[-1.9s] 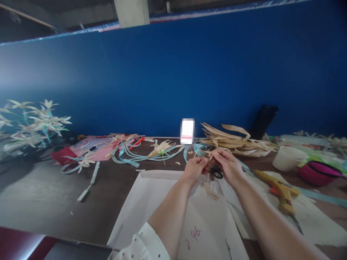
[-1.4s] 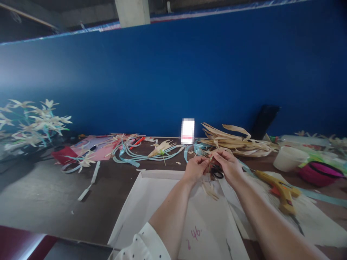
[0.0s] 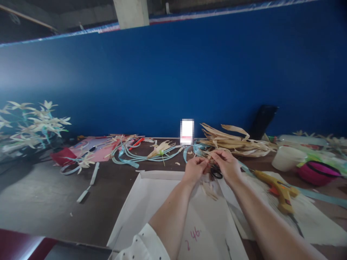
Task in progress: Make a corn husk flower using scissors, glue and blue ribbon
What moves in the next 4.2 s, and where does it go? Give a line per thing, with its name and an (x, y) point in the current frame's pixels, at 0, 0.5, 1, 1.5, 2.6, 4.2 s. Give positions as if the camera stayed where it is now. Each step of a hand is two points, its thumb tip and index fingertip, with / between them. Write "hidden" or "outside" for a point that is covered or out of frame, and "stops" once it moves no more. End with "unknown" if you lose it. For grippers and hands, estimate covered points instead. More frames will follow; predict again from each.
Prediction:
thin corn husk strip: (209, 158) (209, 158) (208, 158) (208, 158) (210, 160) (201, 160)
right hand: (212, 153)/(211, 153) (212, 154)/(212, 155) (214, 151)/(211, 153) (212, 153)/(211, 156) (212, 152)/(212, 158) (220, 147)/(218, 149)

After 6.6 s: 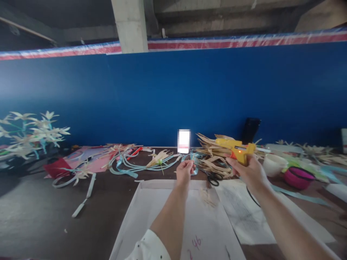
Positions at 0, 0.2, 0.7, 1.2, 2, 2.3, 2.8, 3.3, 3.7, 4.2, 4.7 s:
yellow hot glue gun: (237, 149) (219, 154) (214, 166) (212, 168) (213, 168) (213, 168) (213, 168) (213, 167) stops
right hand: (228, 158)/(228, 157) (216, 164)/(216, 164) (210, 175)/(210, 176) (208, 176)/(208, 174) (208, 174)/(208, 172) (208, 175)/(208, 173) (208, 174)/(208, 170) (209, 173)/(210, 174) (209, 174)/(211, 177) (210, 172)/(211, 174) (210, 171)/(212, 174)

